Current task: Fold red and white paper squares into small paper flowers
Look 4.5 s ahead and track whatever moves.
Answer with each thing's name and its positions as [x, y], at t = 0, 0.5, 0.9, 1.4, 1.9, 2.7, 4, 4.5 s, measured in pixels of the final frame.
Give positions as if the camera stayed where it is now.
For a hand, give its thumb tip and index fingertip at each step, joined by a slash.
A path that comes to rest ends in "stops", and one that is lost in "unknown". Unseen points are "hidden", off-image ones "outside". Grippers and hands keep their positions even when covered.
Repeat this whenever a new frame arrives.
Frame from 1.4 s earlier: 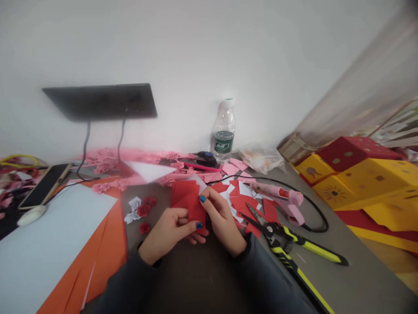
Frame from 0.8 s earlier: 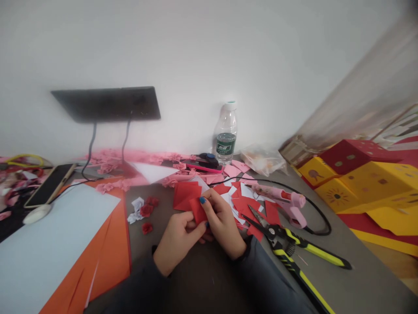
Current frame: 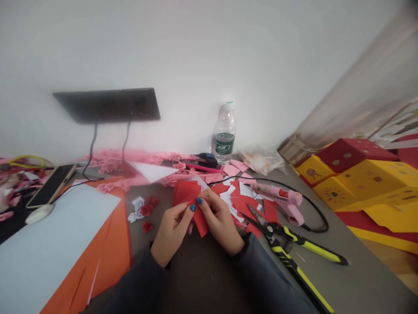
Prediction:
red paper square: [200, 219] [201, 214] [204, 210] [199, 217] [197, 220] [207, 208] [195, 198] [190, 198]
left hand: [197, 205]/[192, 223] [209, 224]/[202, 242] [203, 220]/[195, 232] [189, 203]/[184, 222] [188, 204]/[185, 219] [205, 220]/[199, 244] [183, 205]/[189, 199] [180, 200]/[181, 198]
right hand: [199, 197]/[198, 207] [202, 193]/[204, 205] [207, 190]/[208, 201] [199, 197]/[199, 207] [196, 200]/[196, 210] [208, 189]/[208, 199] [205, 190]/[206, 187] [201, 198]/[201, 198]

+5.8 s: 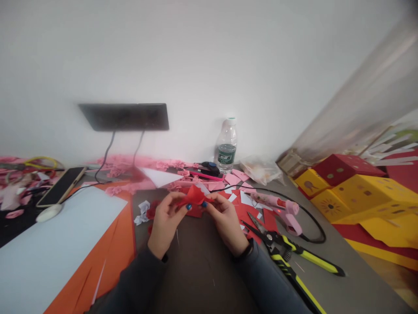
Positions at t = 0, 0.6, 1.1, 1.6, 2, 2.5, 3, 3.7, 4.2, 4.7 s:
red paper square: [195, 198] [197, 200] [197, 199] [196, 202] [197, 201] [198, 206] [197, 203] [195, 206] [195, 207] [197, 208]
left hand: [189, 205]/[185, 197] [193, 205]/[187, 196] [186, 201]/[184, 197] [188, 202]/[185, 199] [191, 207]/[187, 204] [192, 212]/[189, 207] [193, 212]/[189, 203] [192, 208]/[191, 203] [192, 204]/[192, 203] [198, 210]/[195, 207]
right hand: [203, 202]/[204, 200] [203, 202]/[204, 201] [207, 201]/[206, 200] [201, 206]/[204, 206] [201, 204]/[200, 203] [201, 208]/[201, 208] [197, 208]/[199, 208] [196, 209]/[200, 208] [198, 207]/[201, 209] [200, 204]/[202, 210]

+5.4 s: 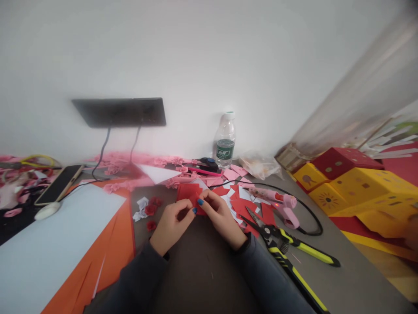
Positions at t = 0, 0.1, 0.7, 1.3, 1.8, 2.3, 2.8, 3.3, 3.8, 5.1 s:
red paper square: [197, 205] [197, 206] [199, 211] [197, 212] [199, 210] [197, 208] [194, 204] [192, 202] [188, 204] [194, 204]
left hand: [194, 208]/[190, 218] [196, 210]/[192, 217] [196, 211]/[193, 218] [194, 209]/[190, 216] [199, 214]/[198, 227] [201, 213]/[199, 219] [191, 202]/[192, 206] [187, 200]/[188, 201] [184, 197]/[185, 192] [192, 201]/[192, 199]
right hand: [198, 199]/[201, 205] [199, 198]/[202, 205] [200, 199]/[202, 206] [206, 192]/[207, 200] [202, 198]/[205, 205] [200, 199]/[202, 205] [198, 200]/[196, 200] [200, 201]/[197, 199] [197, 205]/[188, 206] [198, 200]/[202, 202]

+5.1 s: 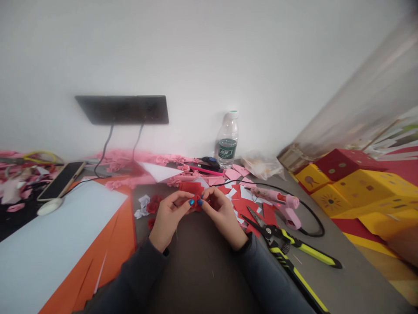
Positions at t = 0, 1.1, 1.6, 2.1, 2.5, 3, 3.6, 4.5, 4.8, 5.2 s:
left hand: [193, 200]/[194, 197] [203, 208]/[195, 199] [204, 208]/[203, 209] [205, 208]/[207, 217] [195, 200]/[195, 200] [196, 205]/[199, 203] [196, 200]/[200, 204] [192, 198]/[192, 198] [194, 199]/[195, 200] [196, 201]/[195, 202]
right hand: [200, 199]/[204, 201] [202, 199]/[207, 206] [201, 198]/[205, 204] [202, 199]/[207, 203] [200, 199]/[206, 205] [202, 199]/[200, 193] [205, 203]/[198, 207] [198, 204]/[200, 204] stops

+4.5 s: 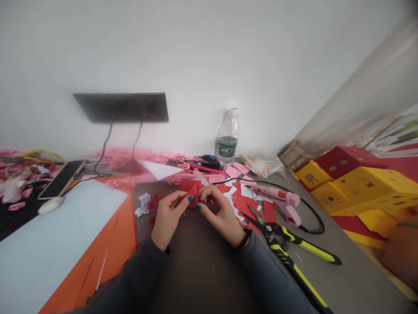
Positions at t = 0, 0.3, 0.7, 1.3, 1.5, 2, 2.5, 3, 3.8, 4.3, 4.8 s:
red paper square: [194, 198] [195, 200] [196, 204] [200, 207] [200, 207] [196, 209] [198, 208] [198, 201] [196, 198] [198, 202] [198, 204]
left hand: [192, 197]/[193, 197] [195, 197]/[195, 198] [197, 199]/[195, 200] [198, 204]/[195, 207] [201, 209]/[198, 210] [201, 213]/[199, 218] [203, 211]/[205, 219] [203, 207]/[205, 203] [197, 198]/[200, 196] [199, 202]/[204, 203] [193, 201]/[193, 201]
right hand: [198, 202]/[201, 202] [200, 197]/[201, 201] [200, 198]/[201, 203] [201, 196]/[203, 202] [201, 198]/[203, 203] [198, 200]/[201, 206] [198, 200]/[199, 205] [197, 202]/[196, 198] [202, 198]/[196, 190] [202, 196]/[202, 201] [203, 197]/[202, 202]

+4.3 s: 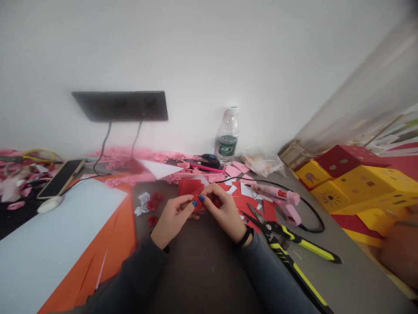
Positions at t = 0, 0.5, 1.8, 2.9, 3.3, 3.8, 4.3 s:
left hand: [199, 201]/[204, 202] [193, 200]/[192, 201] [196, 206]/[193, 210] [197, 200]/[200, 203] [199, 202]/[199, 198] stops

